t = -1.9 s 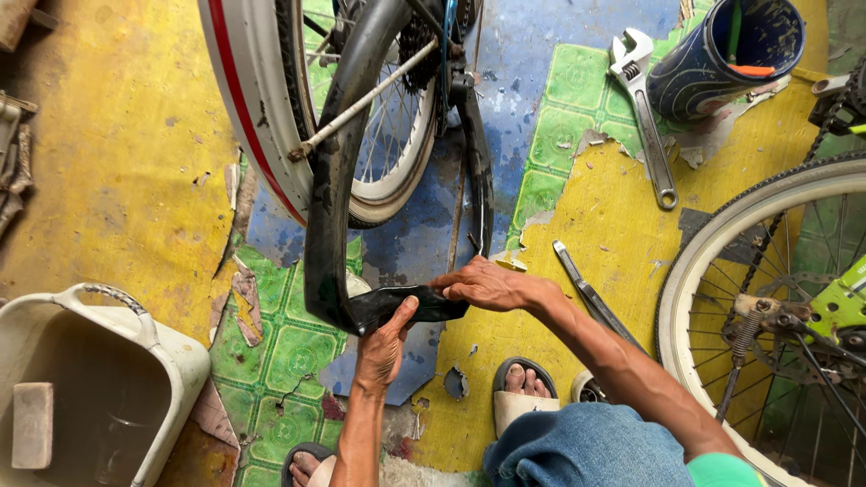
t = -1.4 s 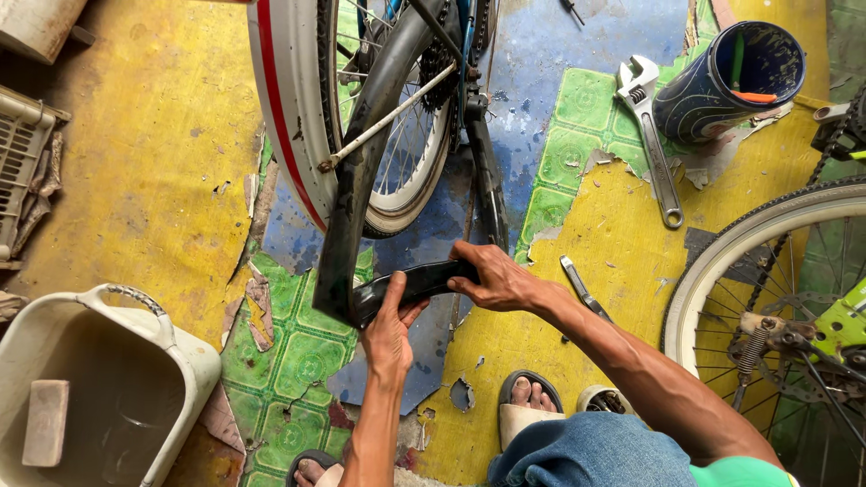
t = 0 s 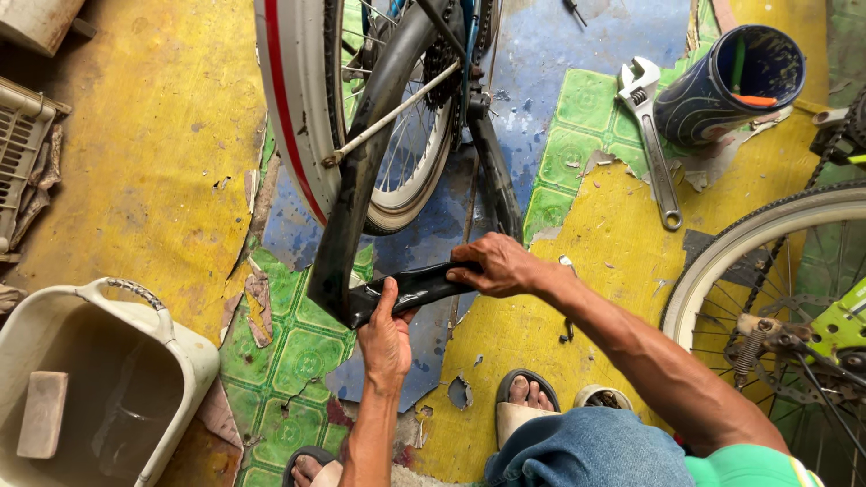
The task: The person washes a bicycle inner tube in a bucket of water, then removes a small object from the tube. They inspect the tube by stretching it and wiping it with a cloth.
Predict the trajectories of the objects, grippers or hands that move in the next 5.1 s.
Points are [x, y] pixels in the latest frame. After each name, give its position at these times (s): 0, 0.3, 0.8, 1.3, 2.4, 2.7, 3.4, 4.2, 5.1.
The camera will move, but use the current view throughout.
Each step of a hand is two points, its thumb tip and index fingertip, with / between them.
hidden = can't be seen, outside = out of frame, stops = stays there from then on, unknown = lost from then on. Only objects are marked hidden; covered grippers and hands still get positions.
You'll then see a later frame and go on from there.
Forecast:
black bicycle inner tube: [413, 287] [418, 290] [413, 283] [408, 271] [416, 262] [422, 260] [451, 290] [500, 200] [500, 200]
left hand: [389, 285]/[387, 283] [394, 279]/[396, 277] [387, 278]/[392, 274] [377, 259]/[396, 254] [375, 251]/[396, 249] [383, 246]/[407, 250] [438, 258]/[444, 271] [506, 231]/[502, 244] [516, 258]/[511, 263]
right hand: [450, 277]/[468, 274] [450, 286]/[451, 273] [440, 271]/[459, 282] [448, 259]/[460, 267] [456, 258]/[477, 257] [455, 260]/[446, 236] [469, 239]/[459, 216] outside outside

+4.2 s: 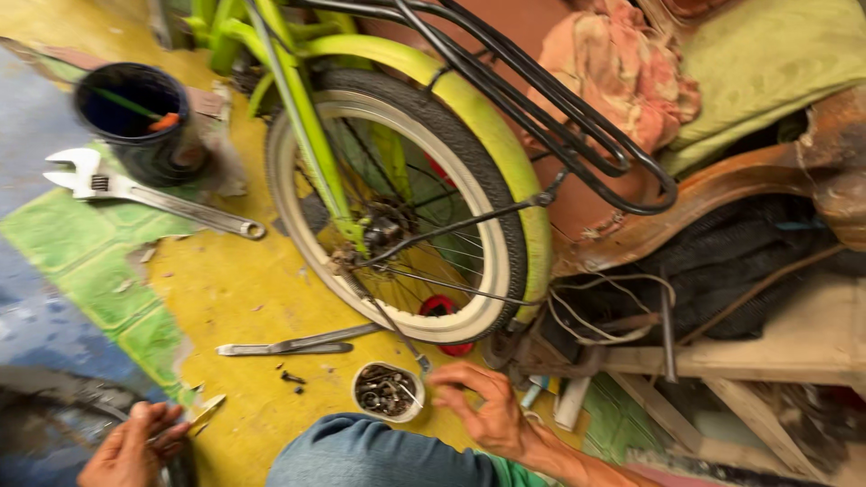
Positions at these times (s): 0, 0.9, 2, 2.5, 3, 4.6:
short white plastic pipe: [571, 402] hidden [578, 399] hidden hidden [211, 326]
left hand: [144, 402]/[163, 407] [184, 403]/[192, 407] [199, 402]/[209, 400] [212, 397]/[222, 396] [166, 443]/[178, 438] [164, 422]/[170, 420]
right hand: [444, 390]/[434, 381] [543, 388]/[552, 389] [548, 384]/[578, 398] unknown

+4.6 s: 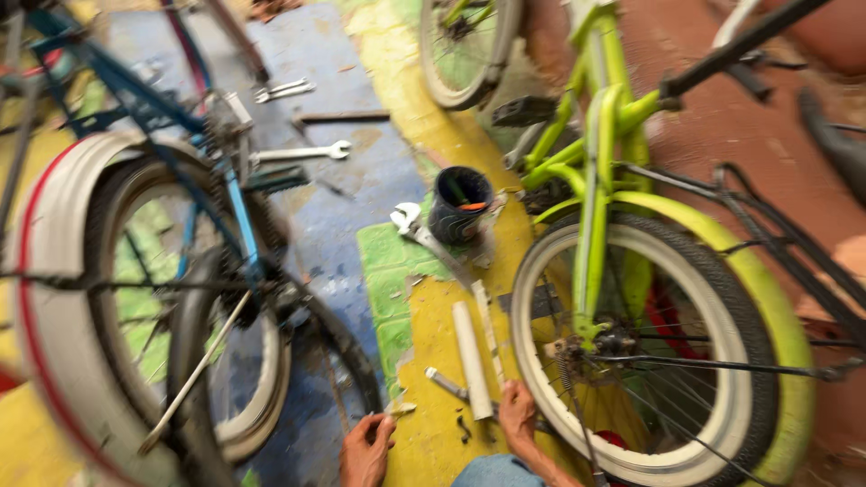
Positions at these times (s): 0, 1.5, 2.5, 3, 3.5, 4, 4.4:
orange-pink cloth rag: [844, 277] [600, 290] [324, 384] [375, 371] [400, 334] [397, 352] [433, 362]
short white plastic pipe: [471, 358] hidden [477, 326] stops
thin hacksaw blade: [489, 334] [474, 393] stops
left hand: [389, 410]/[388, 410] [470, 431]/[455, 326] [323, 350]/[321, 324] [376, 359]/[380, 346] [401, 375]/[370, 350] [371, 385]/[360, 352] [417, 413]/[407, 413]
right hand: [503, 367]/[500, 376] [577, 287]/[588, 242] [374, 432]/[342, 373] [365, 352]/[349, 329] [395, 355]/[370, 333] [348, 320]/[345, 322] [379, 312]/[353, 292]

